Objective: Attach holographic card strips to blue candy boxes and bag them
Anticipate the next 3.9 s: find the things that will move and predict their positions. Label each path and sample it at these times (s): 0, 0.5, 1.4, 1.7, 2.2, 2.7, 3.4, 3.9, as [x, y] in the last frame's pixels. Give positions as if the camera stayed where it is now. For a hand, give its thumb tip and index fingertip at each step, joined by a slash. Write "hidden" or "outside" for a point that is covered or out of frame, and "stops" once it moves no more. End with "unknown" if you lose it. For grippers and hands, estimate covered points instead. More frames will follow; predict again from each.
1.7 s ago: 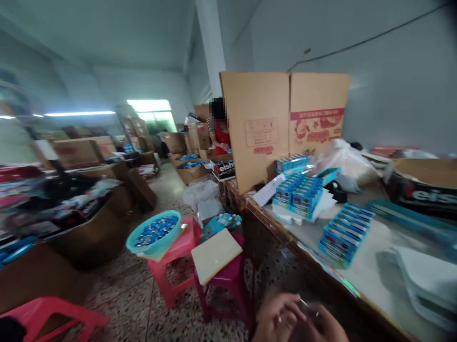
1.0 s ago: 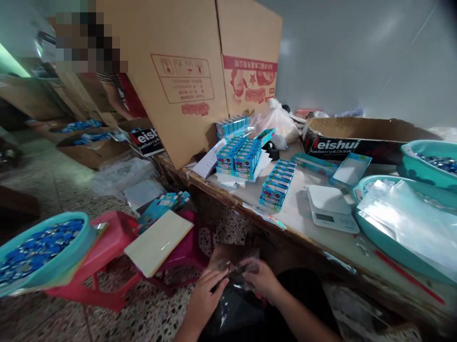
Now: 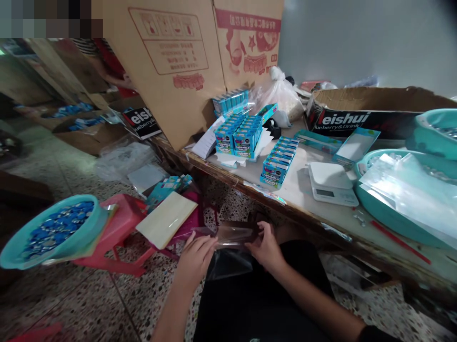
clear plastic bag: [223, 249] [217, 252] [222, 238] [218, 235] [225, 249] [232, 252] [240, 257] [228, 245]
left hand: [214, 246]/[219, 240] [212, 243]/[215, 237] [221, 251]/[230, 243] [226, 261]/[236, 255] [233, 274]/[242, 270] [237, 274]/[247, 272] [213, 226]/[204, 215] [204, 231]/[196, 224]
right hand: [247, 243]/[254, 225] [241, 243]/[237, 244] [241, 244]/[233, 238] [229, 226]/[222, 232] [231, 229]/[224, 230] [238, 226]/[230, 235] [235, 236]/[227, 223] [243, 226]/[236, 223]

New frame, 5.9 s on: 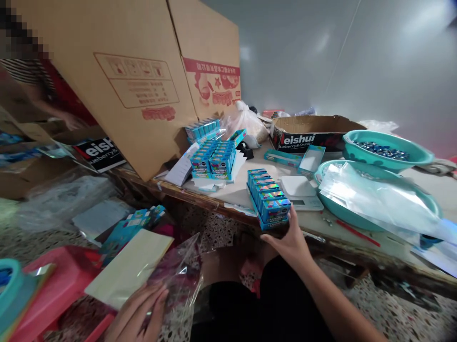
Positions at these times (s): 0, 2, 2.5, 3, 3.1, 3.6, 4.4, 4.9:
clear plastic bag: [175, 277] [185, 294] [198, 256] [197, 239] [188, 239] [191, 253] [204, 238] [193, 234]
tray of blue candy boxes: [268, 198] hidden hidden [244, 291] [237, 294] [226, 321] [232, 308] [241, 315]
left hand: [165, 298]/[169, 289] [181, 260]/[186, 256] [199, 258]/[204, 241] [191, 258]/[202, 244] [188, 257]/[198, 243] [192, 263]/[195, 259] [201, 239]/[202, 240] [208, 255]/[211, 258]

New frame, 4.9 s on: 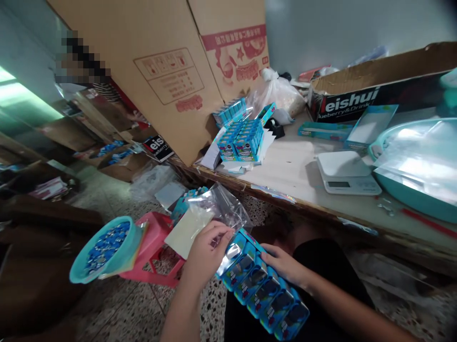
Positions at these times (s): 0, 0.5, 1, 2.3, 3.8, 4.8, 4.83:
clear plastic bag: [218, 209] [207, 213] [219, 219] [212, 214] [220, 208] [231, 202] [231, 201]
tray of blue candy boxes: [261, 284] [255, 291] [249, 298] [266, 278] [269, 275] [275, 277] [274, 276]
left hand: [231, 229]/[235, 231] [217, 227]/[219, 228] [215, 217]/[216, 220] [229, 250]/[237, 237] [228, 226]/[228, 226] [240, 247]/[235, 240] [238, 246]/[232, 237]
right hand: [259, 253]/[251, 255] [254, 266]/[246, 258] [253, 282]/[242, 263] [268, 253]/[260, 248] [271, 249]/[264, 248] [279, 249]/[270, 247] [280, 249]/[270, 246]

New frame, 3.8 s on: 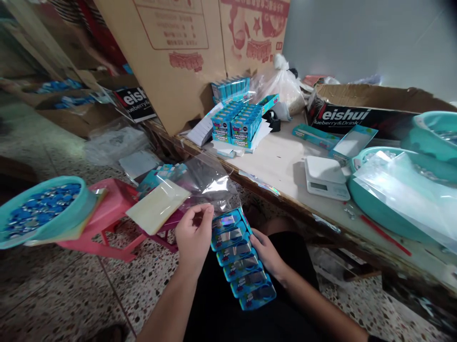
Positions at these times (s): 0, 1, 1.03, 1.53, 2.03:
clear plastic bag: [206, 188] [219, 184] [219, 183] [219, 190] [223, 201]
tray of blue candy boxes: [241, 259] [247, 261] [247, 260] [243, 257] [238, 237]
left hand: [212, 208]/[210, 207] [220, 230]/[216, 222] [218, 228]/[213, 219] [223, 227]/[215, 200] [226, 239]/[222, 205]
right hand: [249, 236]/[240, 234] [257, 236]/[246, 234] [257, 236]/[247, 234] [257, 238]/[247, 231] [261, 214]/[251, 204]

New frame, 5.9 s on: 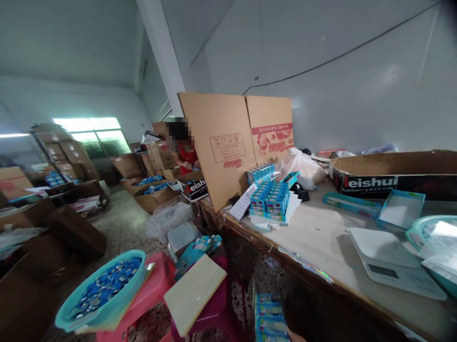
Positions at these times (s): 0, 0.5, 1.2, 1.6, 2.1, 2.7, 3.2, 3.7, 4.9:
clear plastic bag: hidden [274, 341] [269, 331] [263, 318] [261, 309] [266, 309] stops
tray of blue candy boxes: hidden [274, 340] [269, 327] [263, 315] [260, 304] [266, 305] stops

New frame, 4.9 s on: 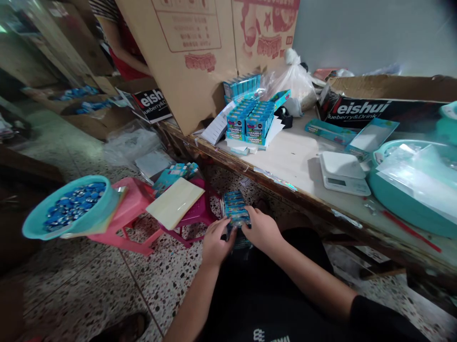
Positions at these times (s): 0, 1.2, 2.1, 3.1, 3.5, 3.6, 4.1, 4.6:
left hand: [234, 227]/[232, 218] [238, 222]/[236, 213] [238, 220]/[237, 211] [239, 224]/[237, 217] [239, 223]/[237, 218] [241, 224]/[237, 218] [246, 230]/[239, 218] [245, 223]/[239, 218]
right hand: [246, 223]/[244, 210] [253, 227]/[242, 221] [244, 223]/[239, 213] [252, 235]/[243, 213] [255, 228]/[247, 219] [253, 229]/[246, 219] [258, 227]/[254, 226] [254, 235]/[259, 243]

